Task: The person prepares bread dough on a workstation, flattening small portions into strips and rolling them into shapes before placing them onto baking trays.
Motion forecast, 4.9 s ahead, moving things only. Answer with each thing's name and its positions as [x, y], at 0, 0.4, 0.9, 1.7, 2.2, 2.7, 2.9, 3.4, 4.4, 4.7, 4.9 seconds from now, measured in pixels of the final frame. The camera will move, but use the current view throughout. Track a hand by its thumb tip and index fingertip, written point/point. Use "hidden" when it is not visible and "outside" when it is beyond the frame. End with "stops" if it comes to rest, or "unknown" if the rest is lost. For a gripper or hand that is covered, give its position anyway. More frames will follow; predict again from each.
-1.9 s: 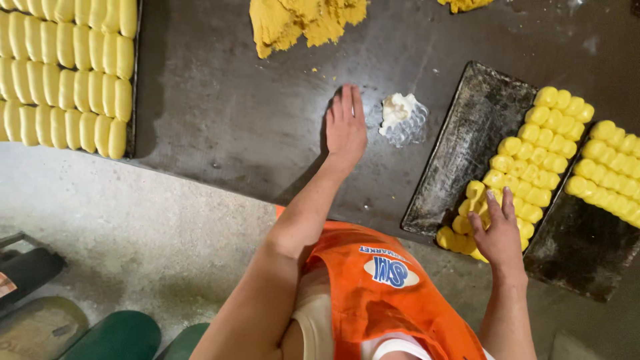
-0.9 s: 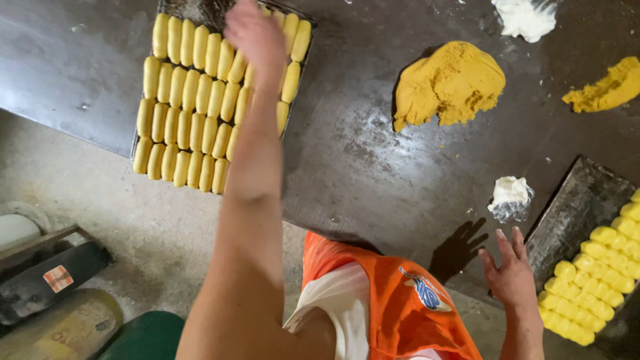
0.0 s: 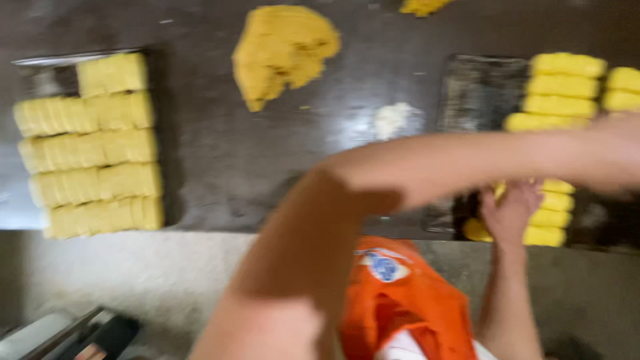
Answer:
yellow dough piece: [516, 123] [539, 175] [450, 99] [312, 139] [308, 147] [302, 147] [280, 138] [282, 127] stops
yellow dough piece: [525, 175] [525, 175] [525, 175] [525, 175] [525, 175] [525, 175] [525, 175] [525, 175] [381, 115] [305, 161] [296, 167]
left hand: [610, 163]/outside [544, 163]/[549, 141] [461, 119]/[467, 91] [308, 139]/[308, 134] [302, 141]/[304, 137] [265, 139]/[264, 131] [235, 130]/[223, 126] [321, 109]/[316, 89] [383, 125]/[382, 107] [308, 160]/[304, 150] [296, 160]/[296, 153]
right hand: [483, 188]/[516, 169] [550, 231]/[549, 231] [499, 224]/[527, 206] [317, 183]/[329, 155] [293, 184]/[310, 141] [264, 182]/[289, 140] [240, 177]/[257, 133] [357, 193]/[377, 169] [425, 205]/[447, 184] [379, 175]/[399, 148] [363, 188]/[383, 163]

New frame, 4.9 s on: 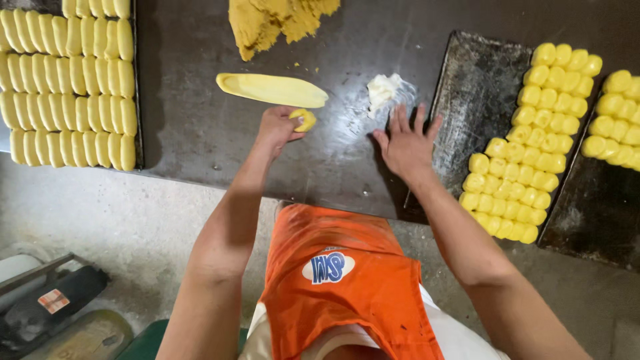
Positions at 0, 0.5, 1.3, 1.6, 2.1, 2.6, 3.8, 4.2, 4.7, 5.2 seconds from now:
yellow dough piece: [303, 120] [312, 111] [293, 111] [288, 86] stops
yellow dough piece: [479, 163] [479, 163] [479, 163] [479, 163] [479, 163] [456, 71] [311, 122] [304, 122] [286, 116] [287, 108]
left hand: [303, 113]/[302, 107] [310, 111]/[300, 106] [247, 108]/[234, 99] [257, 92]/[251, 81] [490, 129]/[503, 91] [448, 81]/[447, 54] [304, 119]/[301, 110] [283, 117]/[282, 109] [245, 113]/[238, 111] [393, 123]/[401, 96]
right hand: [374, 132]/[392, 106] [291, 154]/[312, 116] [251, 155]/[265, 108] [330, 148]/[349, 109] [473, 176]/[500, 161] [476, 163]/[502, 147] [289, 161]/[311, 122] [287, 161]/[306, 119] [272, 155]/[286, 112] [457, 169]/[487, 155]

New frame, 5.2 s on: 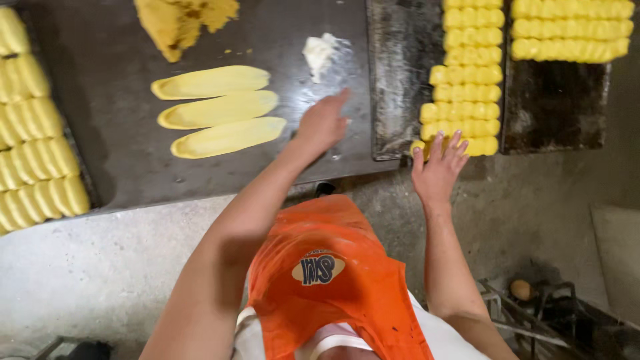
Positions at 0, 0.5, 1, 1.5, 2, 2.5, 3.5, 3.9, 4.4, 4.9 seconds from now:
yellow dough piece: [429, 113] [423, 109] [274, 136] [279, 140] [283, 143] [268, 148] [256, 156] stops
left hand: [344, 121]/[345, 93] [406, 110]/[407, 97] [276, 134]/[271, 128] [275, 142]/[276, 141] [253, 149]/[251, 141] [212, 157]/[207, 155] [196, 167]/[189, 167] [193, 170]/[186, 169] [191, 173]/[182, 171] [188, 175]/[180, 172]
right hand: [414, 150]/[437, 131] [436, 149]/[462, 126] [329, 83]/[342, 56] [276, 179]/[281, 144] [252, 191]/[267, 142] [223, 203]/[230, 152] outside [183, 103]/[168, 81] [205, 123]/[182, 95] [225, 95]/[207, 67]

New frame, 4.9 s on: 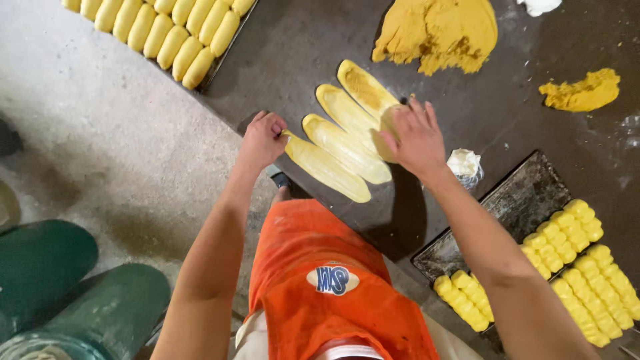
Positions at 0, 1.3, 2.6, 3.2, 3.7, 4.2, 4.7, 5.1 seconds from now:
left hand: [284, 135]/[282, 127] [281, 135]/[279, 130] [273, 128]/[281, 124] [276, 122]/[277, 122] [284, 117]/[275, 125] [279, 135]/[264, 138] [302, 179]/[305, 145] [292, 146]/[280, 112]
right hand: [384, 128]/[397, 101] [351, 161]/[355, 131] [390, 105]/[390, 99] [328, 171]/[330, 141] [340, 187]/[342, 159] [405, 89]/[409, 71] [315, 195]/[320, 160] [314, 194]/[317, 158]

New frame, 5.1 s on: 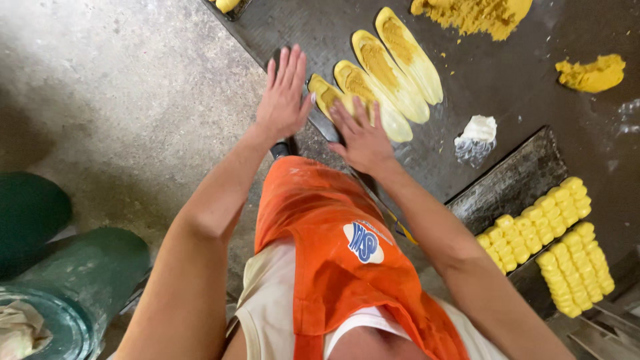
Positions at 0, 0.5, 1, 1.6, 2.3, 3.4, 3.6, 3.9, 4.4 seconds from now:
yellow dough piece: [370, 97] [370, 97] [370, 97] [370, 97] [370, 97] [343, 105] [336, 111] [346, 120] [360, 131]
yellow dough piece: [330, 99] [304, 79] [325, 91] outside outside hidden hidden hidden hidden
left hand: [310, 95]/[301, 54] [332, 116]/[332, 82] [317, 89]/[310, 55] [344, 127]/[338, 92] outside [357, 141]/[351, 104] [333, 108]/[328, 74] [352, 111]/[350, 80] [357, 128]/[356, 110]
right hand: [330, 149]/[335, 110] [377, 196]/[389, 166] [458, 202]/[486, 178] [514, 215]/[506, 208] [458, 172]/[475, 161] [428, 180]/[436, 172] [427, 189]/[435, 178] [431, 194]/[438, 183] [426, 192]/[433, 181]

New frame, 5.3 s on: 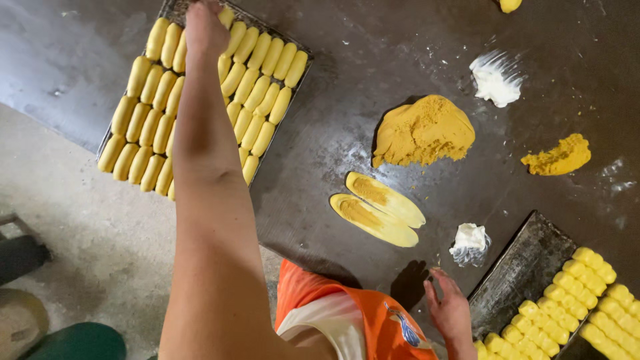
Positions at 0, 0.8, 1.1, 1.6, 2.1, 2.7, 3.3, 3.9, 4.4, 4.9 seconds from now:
yellow dough piece: [386, 199] [386, 199] [386, 199] [386, 199] [386, 199] [386, 199] [386, 199] [463, 248] [461, 246] [468, 241]
yellow dough piece: [373, 220] [353, 216] [360, 226] [368, 217] [411, 248] [279, 70] [247, 49] hidden hidden hidden
yellow dough piece: [225, 18] hidden hidden hidden hidden [282, 53] [282, 53] hidden hidden hidden
left hand: [218, 14]/[220, 1] [390, 256]/[374, 227] [354, 219]/[335, 196] [382, 235]/[369, 214] [403, 253]/[397, 229] [281, 74]/[275, 59] [355, 165]/[357, 150] [439, 249]/[450, 226] [444, 232]/[440, 209] [458, 260]/[450, 235]
right hand: [428, 283]/[434, 270] [431, 308]/[435, 294] [453, 338]/[457, 324] [452, 332]/[456, 319] [452, 329]/[456, 315] [418, 282]/[421, 267] [416, 278]/[419, 264] [478, 347]/[479, 333] [506, 359]/[507, 346] [508, 356]/[509, 342]

